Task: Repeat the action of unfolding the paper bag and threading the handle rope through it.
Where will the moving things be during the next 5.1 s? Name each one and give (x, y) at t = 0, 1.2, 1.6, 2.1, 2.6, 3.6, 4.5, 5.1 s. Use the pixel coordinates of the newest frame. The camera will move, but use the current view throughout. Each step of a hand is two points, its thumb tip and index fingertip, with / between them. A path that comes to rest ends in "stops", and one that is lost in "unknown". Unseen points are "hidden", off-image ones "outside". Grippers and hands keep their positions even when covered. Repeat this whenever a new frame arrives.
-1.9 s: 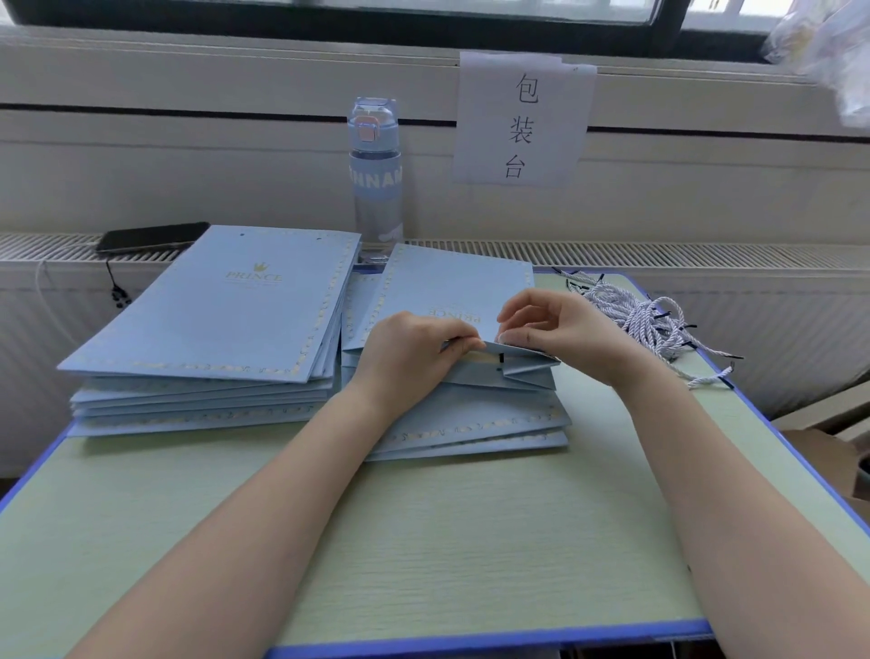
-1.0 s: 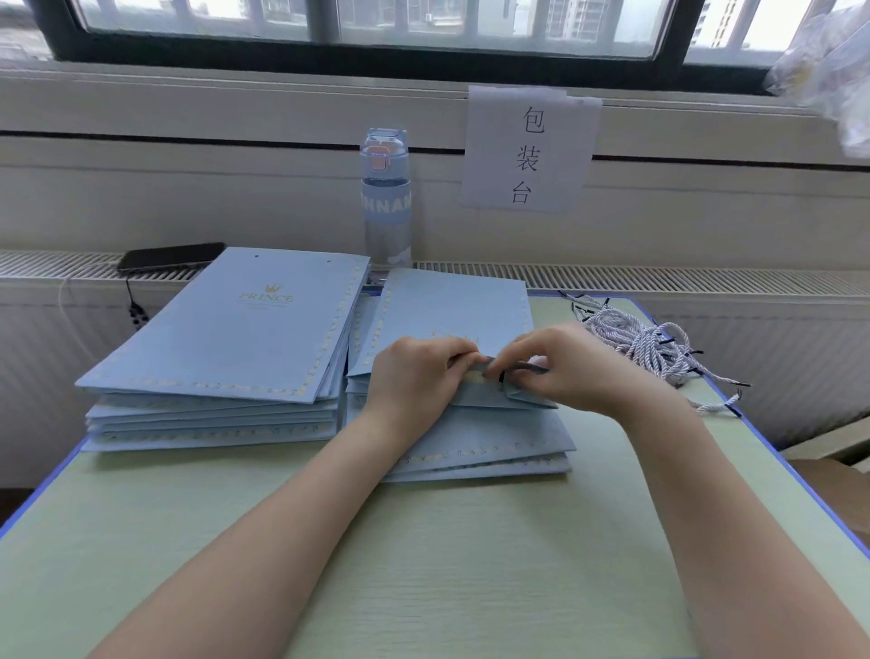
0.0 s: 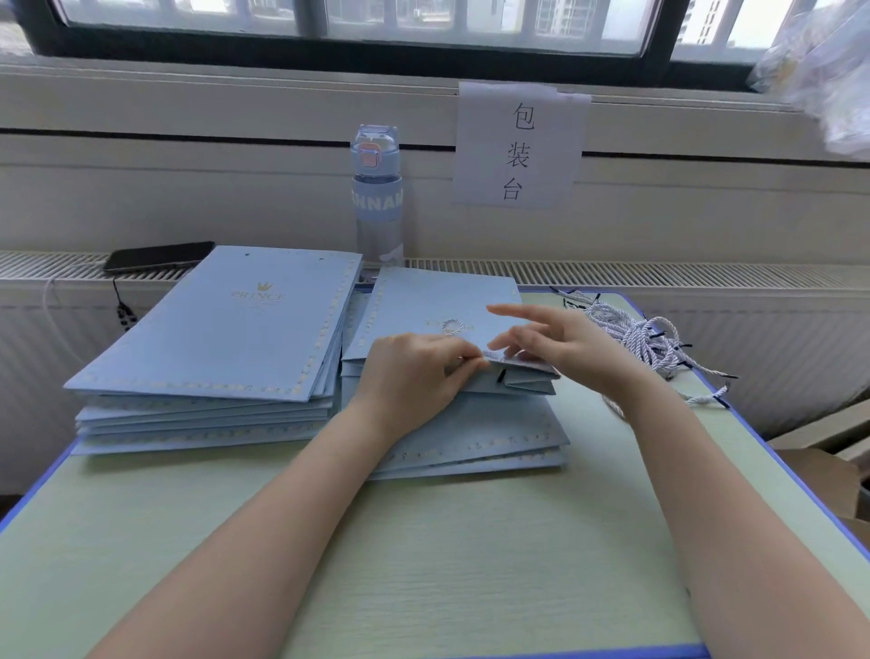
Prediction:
light blue paper bag: (446, 323) (456, 332) (452, 324) (473, 262) (469, 304) (484, 325) stops
white braided handle rope: (459, 332) (464, 332) (447, 327) (439, 277) (423, 288) (390, 311) stops
white braided handle rope: hidden hidden hidden hidden hidden (620, 371) (498, 347) (483, 361)
left hand: (487, 355)/(477, 361) (476, 370)/(464, 319) (454, 372)/(454, 360) (446, 308)/(449, 287) (467, 306)/(440, 250) (452, 372)/(455, 368) (440, 379)/(450, 378) (448, 379)/(449, 374)
right hand: (508, 331)/(486, 312) (511, 332)/(506, 326) (494, 395)/(474, 347) (468, 317)/(463, 312) (501, 314)/(485, 295) (612, 349)/(602, 355) (506, 349)/(496, 323) (482, 356)/(473, 349)

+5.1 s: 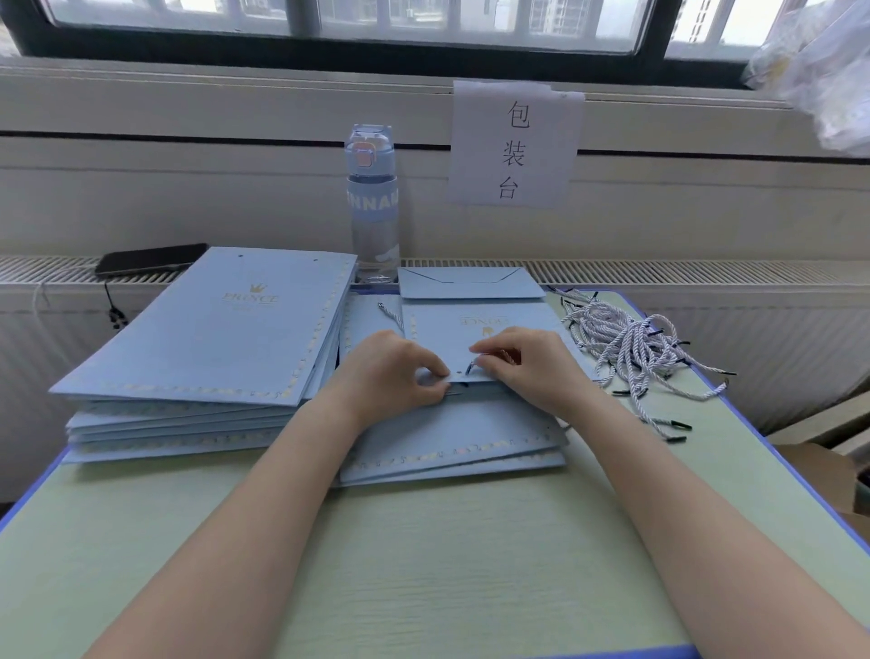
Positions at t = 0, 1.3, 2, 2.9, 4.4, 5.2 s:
light blue paper bag: (478, 326) (488, 325) (492, 322) (498, 326) (465, 304) (445, 322)
white braided handle rope: (387, 312) (387, 312) (387, 312) (387, 312) (451, 358) hidden
white braided handle rope: (481, 361) (501, 358) (515, 340) (516, 345) (581, 289) (479, 326)
left hand: (447, 380)/(447, 375) (457, 372)/(455, 377) (456, 331)/(455, 328) (455, 336)/(457, 334) (378, 289)/(383, 287) (465, 361)/(471, 365)
right hand: (480, 356)/(471, 350) (483, 353)/(469, 358) (484, 338)/(461, 324) (478, 354)/(479, 353) (653, 290)/(648, 282) (523, 325)/(513, 318)

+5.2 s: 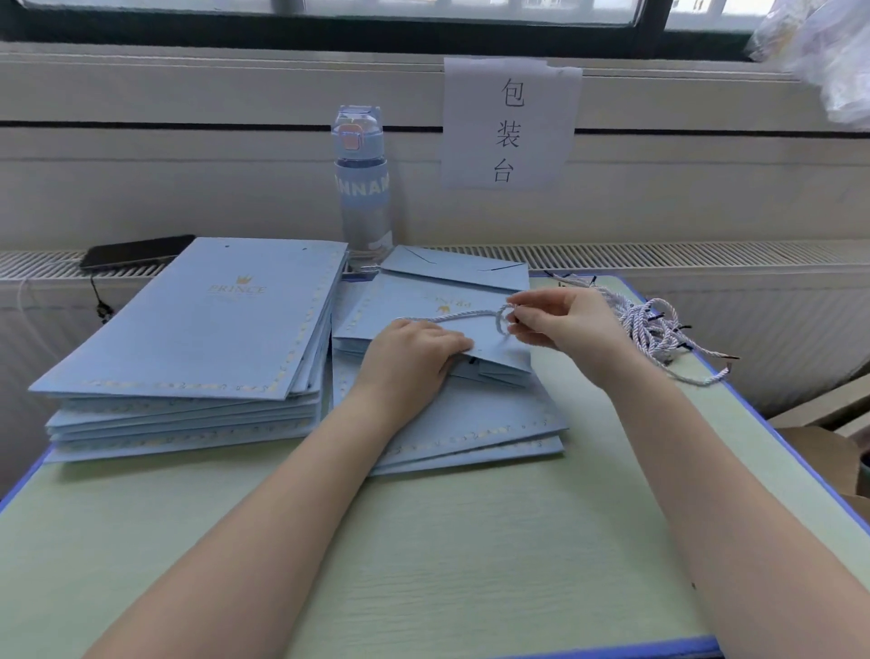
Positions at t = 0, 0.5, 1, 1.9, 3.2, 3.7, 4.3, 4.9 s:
white braided handle rope: hidden hidden hidden hidden hidden (424, 372) (425, 371) (442, 368)
white braided handle rope: (473, 314) (459, 332) (453, 330) (473, 325) (466, 318) (454, 306) (457, 299) (487, 303)
left hand: (459, 350)/(465, 354) (462, 367)/(465, 373) (465, 363)/(467, 367) (459, 323)/(456, 319) (467, 329)/(459, 337) (415, 301)/(421, 302) (414, 300)/(420, 296) (427, 318)/(432, 325)
right hand: (518, 312)/(508, 305) (475, 366)/(487, 367) (479, 365)/(468, 356) (503, 340)/(481, 340) (478, 310)/(473, 308) (481, 314)/(478, 303) (505, 316)/(484, 298) (524, 288)/(507, 294)

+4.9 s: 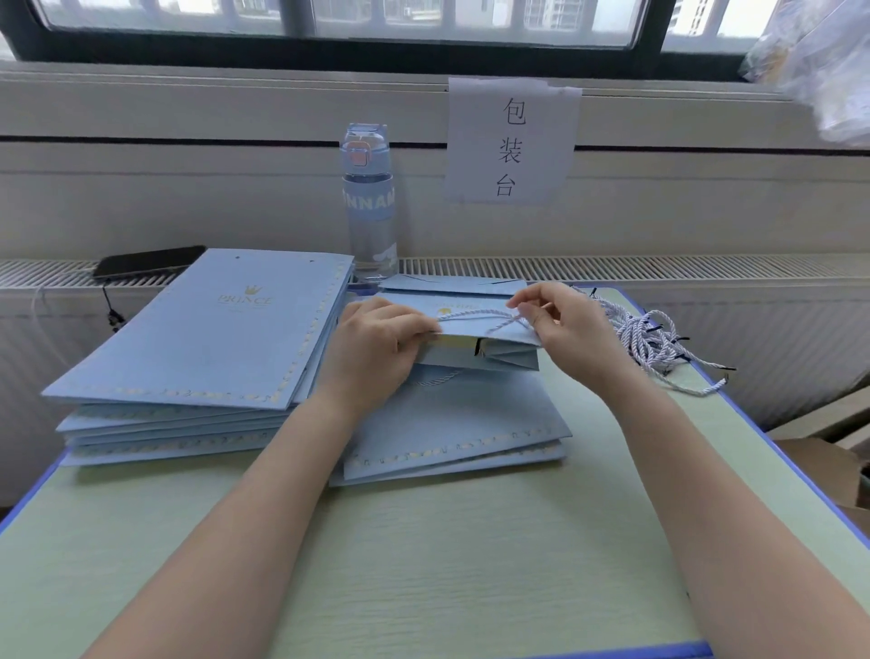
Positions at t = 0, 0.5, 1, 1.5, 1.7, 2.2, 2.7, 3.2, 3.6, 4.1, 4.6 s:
light blue paper bag: (446, 318) (445, 327) (440, 306) (492, 244) (499, 244) (451, 271) (457, 257) (449, 247) (448, 256) (452, 303) (458, 346)
white braided handle rope: (446, 376) (444, 367) (441, 358) (452, 330) (506, 347) (451, 86) (428, 143) (450, 249) (436, 250) (438, 280) (435, 311)
white braided handle rope: (489, 314) (488, 334) (459, 295) hidden hidden hidden hidden hidden hidden hidden hidden
left hand: (431, 328)/(436, 335) (455, 382)/(456, 348) (436, 309)/(427, 309) (394, 275)/(350, 226) (388, 273)/(396, 256) (362, 271)/(372, 276) (375, 290)/(337, 242) (399, 293)/(368, 208) (446, 333)/(438, 287) (469, 352)/(455, 324) (471, 336)/(454, 344)
right hand: (526, 299)/(509, 306) (514, 348)/(509, 326) (500, 326)/(487, 298) (570, 248)/(578, 256) (607, 224)/(615, 238) (529, 296)/(521, 282) (523, 295)/(533, 276) (525, 292)/(531, 270) (524, 293)/(527, 265) (522, 316)/(512, 299) (542, 342)/(508, 327)

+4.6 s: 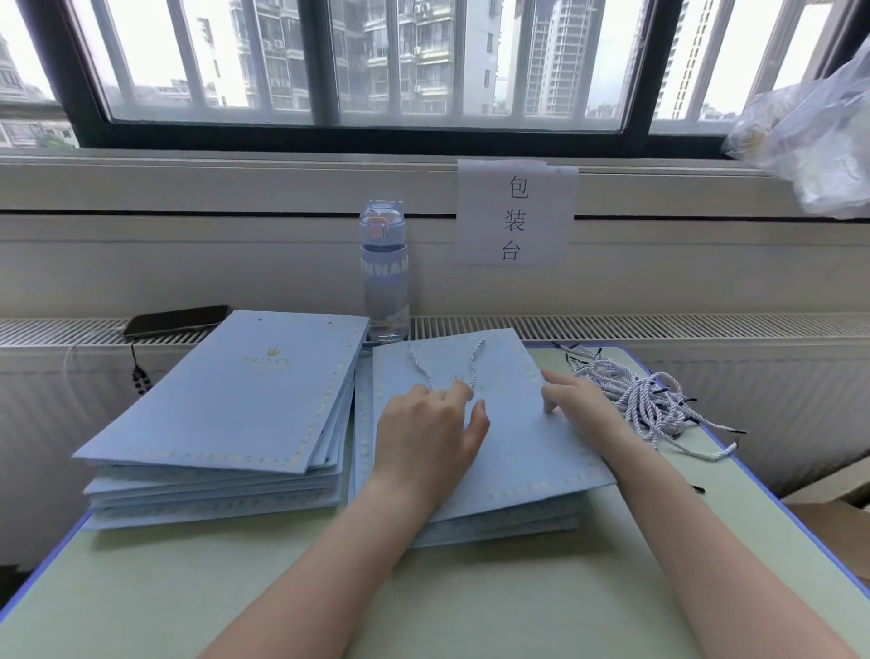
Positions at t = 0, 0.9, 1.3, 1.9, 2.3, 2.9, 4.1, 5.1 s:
light blue paper bag: (469, 410) (467, 418) (473, 415) (489, 431) stops
light blue paper bag: (250, 385) (250, 385) (250, 385) (250, 385) (264, 393) (358, 405) (483, 333) (515, 360)
white braided handle rope: (449, 380) (444, 399) (450, 392) (450, 392) (450, 392) (450, 392) hidden hidden
left hand: (482, 402)/(466, 408) (464, 426)/(424, 396) (457, 429)/(421, 395) (353, 377)/(307, 332) (358, 391)/(319, 370) (426, 437)/(414, 390) (465, 403)/(497, 387) (493, 422)/(520, 415)
right hand: (550, 406)/(517, 390) (525, 414)/(527, 379) (525, 408)/(531, 398) (493, 400)/(478, 370) (470, 429)/(460, 401) (479, 409)/(488, 365) (614, 350)/(617, 319) (578, 359)/(649, 346)

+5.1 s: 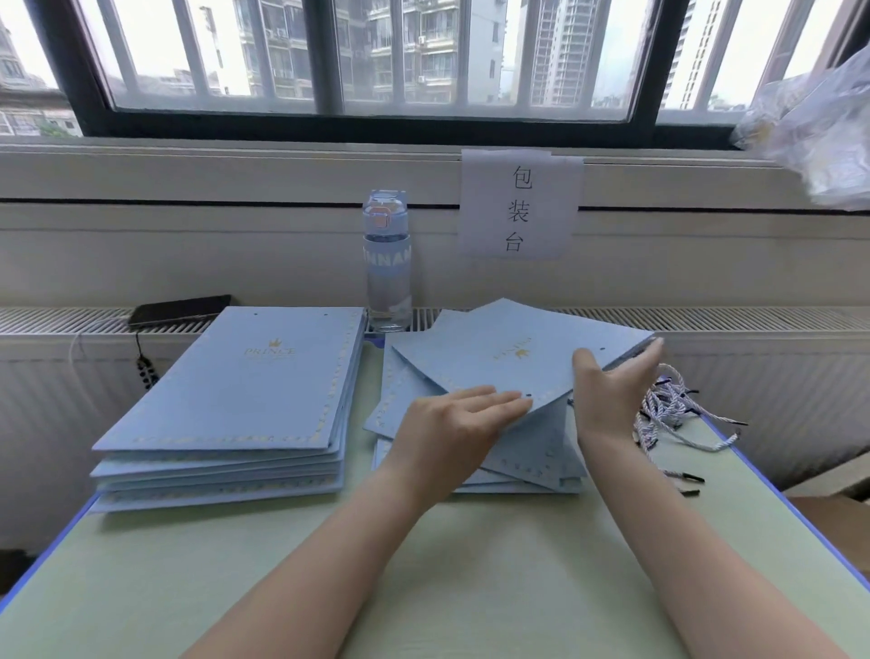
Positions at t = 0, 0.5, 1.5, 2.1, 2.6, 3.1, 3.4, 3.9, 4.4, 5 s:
light blue paper bag: (483, 421) (483, 421) (468, 432) (478, 459) stops
light blue paper bag: (517, 349) (476, 340) (468, 355) (469, 366) (478, 365) (479, 366) (478, 365) (477, 365) (479, 367) (490, 372)
white braided handle rope: hidden hidden hidden hidden (614, 398) (628, 429) (623, 383) (582, 404) (542, 409) (568, 400)
left hand: (494, 411)/(521, 405) (441, 365)/(448, 334) (447, 458)/(384, 446) (459, 438)/(441, 390) (446, 435)/(441, 416) (450, 436)/(443, 418) (450, 435)/(443, 418) (450, 438)/(441, 418) (447, 442)/(449, 422) (463, 451)/(460, 429)
right hand: (580, 349)/(652, 337) (524, 366)/(520, 350) (520, 401)/(496, 385) (500, 439)/(495, 408) (603, 395)/(584, 381) (611, 412)/(610, 418) (631, 316)/(625, 320) (560, 389)/(526, 383) (501, 416)/(496, 416) (481, 416)/(473, 419)

